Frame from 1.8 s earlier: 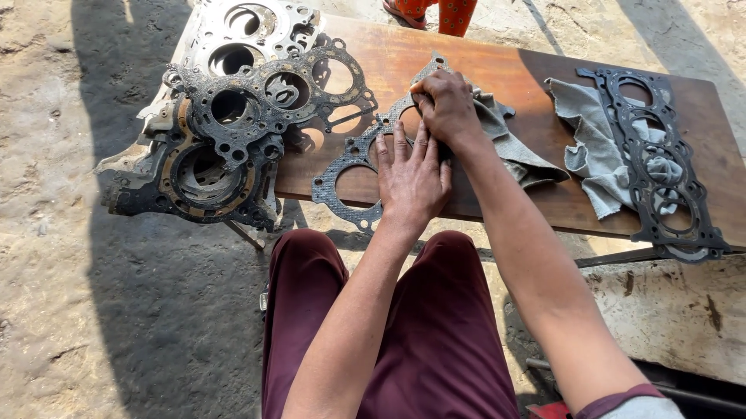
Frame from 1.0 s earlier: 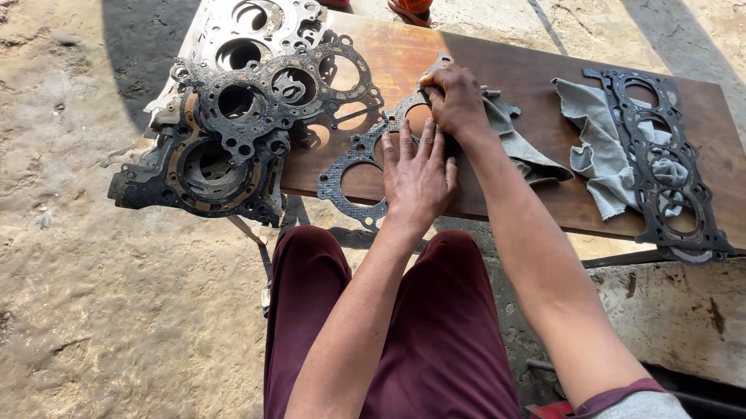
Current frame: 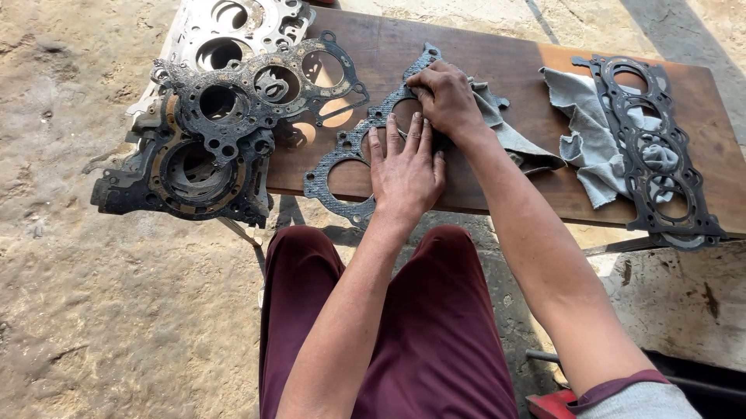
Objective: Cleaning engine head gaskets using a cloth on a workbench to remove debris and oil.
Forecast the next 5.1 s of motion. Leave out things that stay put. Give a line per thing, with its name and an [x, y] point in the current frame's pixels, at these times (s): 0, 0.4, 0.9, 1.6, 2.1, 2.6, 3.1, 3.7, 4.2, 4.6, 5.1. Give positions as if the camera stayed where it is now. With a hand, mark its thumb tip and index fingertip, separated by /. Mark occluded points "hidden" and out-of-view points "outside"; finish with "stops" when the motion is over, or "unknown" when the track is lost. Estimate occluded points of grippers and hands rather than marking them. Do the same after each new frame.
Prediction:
oil-stained grey cloth: [505, 133] [502, 127] [502, 130] [501, 130] [502, 129] [504, 132] [502, 129] [503, 131] [504, 130] [507, 132] [531, 152]
right hand: [415, 87]/[407, 83] [415, 64]/[408, 61] [409, 90]/[402, 84] [405, 92]/[399, 87] [408, 74]/[402, 73] [406, 85]/[401, 83] [407, 90]/[402, 85] [408, 77]/[404, 75] [411, 77]/[403, 76] [409, 93]/[403, 91] [443, 110]/[437, 105]

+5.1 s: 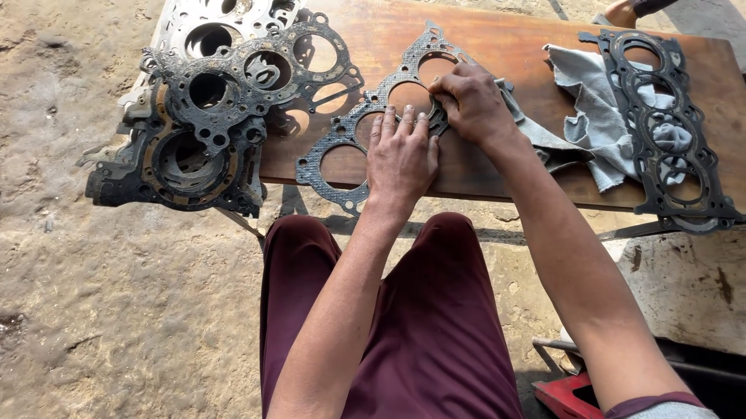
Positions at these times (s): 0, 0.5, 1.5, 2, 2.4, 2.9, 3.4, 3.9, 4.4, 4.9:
oil-stained grey cloth: [530, 135] [526, 129] [558, 147] [564, 146] [554, 127] [529, 105] [524, 99] [514, 96] stops
right hand: [439, 94]/[432, 89] [422, 78]/[416, 76] [462, 101]/[454, 96] [482, 73]/[478, 69] [462, 52]/[458, 46] [437, 36]/[430, 32] [430, 27]/[424, 24] [429, 33]/[421, 30] [427, 24]/[426, 22] [429, 43]/[419, 43]

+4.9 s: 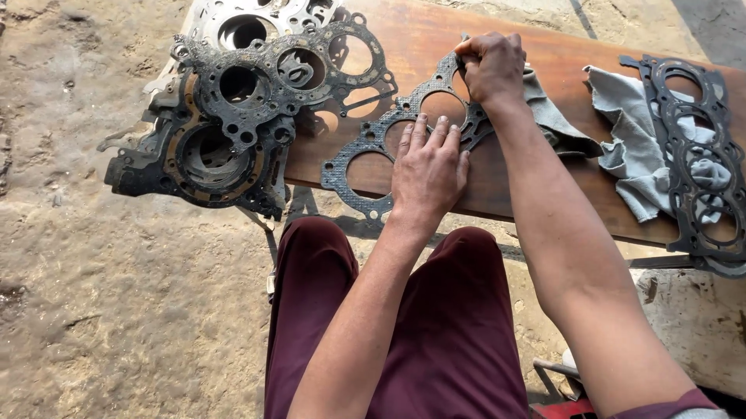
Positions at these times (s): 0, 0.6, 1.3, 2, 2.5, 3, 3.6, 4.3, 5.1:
four-hole textured head gasket: [422, 126] [423, 126] [419, 126] [419, 124] [421, 127] [426, 126] [431, 123] [534, 124] [726, 163]
oil-stained grey cloth: [548, 119] [548, 120] [536, 109] [535, 103] [545, 106] [557, 106] [555, 129] [552, 142] [704, 174]
left hand: [467, 156]/[455, 125] [465, 157]/[454, 126] [468, 156]/[455, 125] [467, 155]/[456, 124] [466, 156]/[455, 126] [469, 155]/[459, 128] [492, 145]/[490, 136] [532, 65]/[549, 44] [623, 147]/[606, 126]
right hand: [466, 54]/[457, 53] [460, 65]/[452, 53] [444, 82]/[435, 79] [438, 87]/[429, 84] [456, 89]/[445, 86] [496, 120]/[507, 105] [507, 154]/[504, 148] [516, 146]/[549, 91] [738, 154]/[727, 138]

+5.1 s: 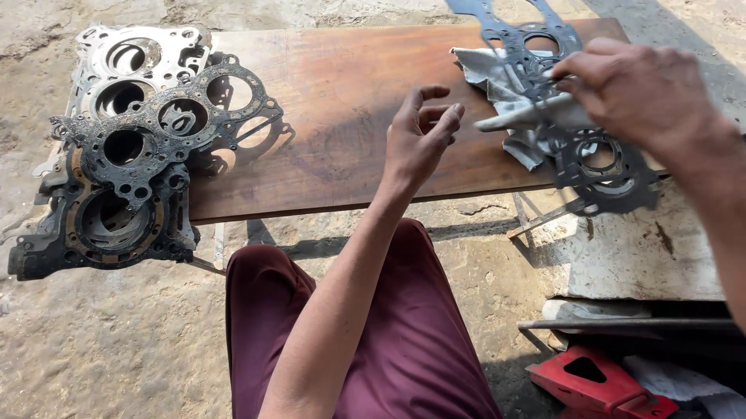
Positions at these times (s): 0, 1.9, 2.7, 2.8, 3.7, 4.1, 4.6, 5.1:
oil-stained grey cloth: [548, 113] hidden [335, 116] [339, 126] [355, 119] [377, 116] [425, 87] [456, 88]
three-hole dark head gasket: [170, 126] [170, 126] [170, 126] [170, 126] [171, 124] [183, 135] [311, 135] [342, 135]
left hand: [461, 108]/[450, 94] [460, 142]/[445, 110] [295, 96]/[287, 89] [307, 94]/[300, 86] [271, 138]/[235, 112] [276, 131]/[247, 109] [391, 100]/[347, 103] [410, 92]/[365, 96]

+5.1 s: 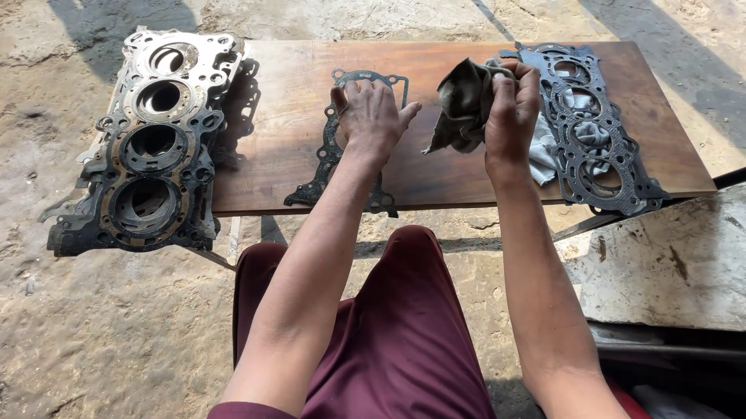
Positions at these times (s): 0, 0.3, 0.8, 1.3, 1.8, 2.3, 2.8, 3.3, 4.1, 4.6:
oil-stained grey cloth: [466, 105] [457, 107] [451, 106] [445, 104] [447, 105] [477, 107] [428, 128] [435, 131] [433, 133] [431, 147]
three-hole dark head gasket: [356, 144] [356, 142] [355, 147] [350, 147] [348, 147] [345, 147] [342, 149] [345, 138] [344, 118] [340, 118]
left hand: [423, 107]/[380, 108] [412, 104]/[380, 101] [372, 137]/[343, 121] [383, 212]/[341, 139] [382, 204]/[339, 141] [384, 204]/[335, 141] [386, 221]/[334, 163] [386, 195]/[335, 141] [369, 175]/[348, 162] [377, 183]/[348, 166]
right hand: [502, 78]/[501, 70] [484, 81]/[484, 75] [458, 68]/[485, 78] [490, 86]/[484, 78] [456, 105]/[466, 98] [512, 47]/[512, 58] [397, 119]/[395, 108] [422, 112]/[415, 116] [421, 124]/[420, 128] [403, 180]/[406, 173]

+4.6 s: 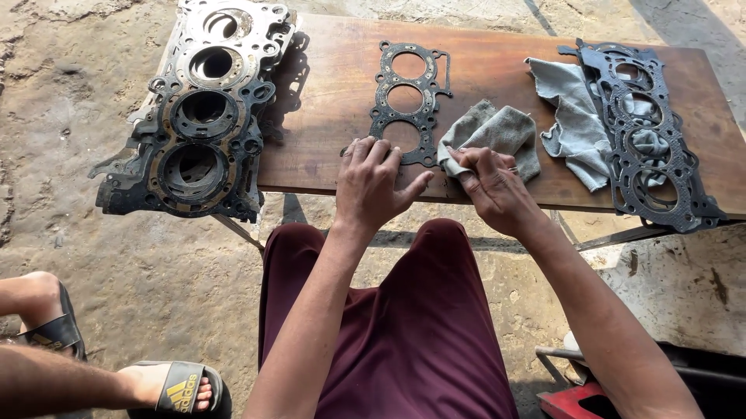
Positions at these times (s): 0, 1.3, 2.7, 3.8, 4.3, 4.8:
left hand: [428, 173]/[399, 153] [414, 161]/[399, 156] stops
right hand: [458, 173]/[460, 166] [440, 196]/[437, 167] [438, 196]/[441, 163] [420, 169]/[432, 142] [416, 173]/[425, 147] [418, 182]/[428, 156]

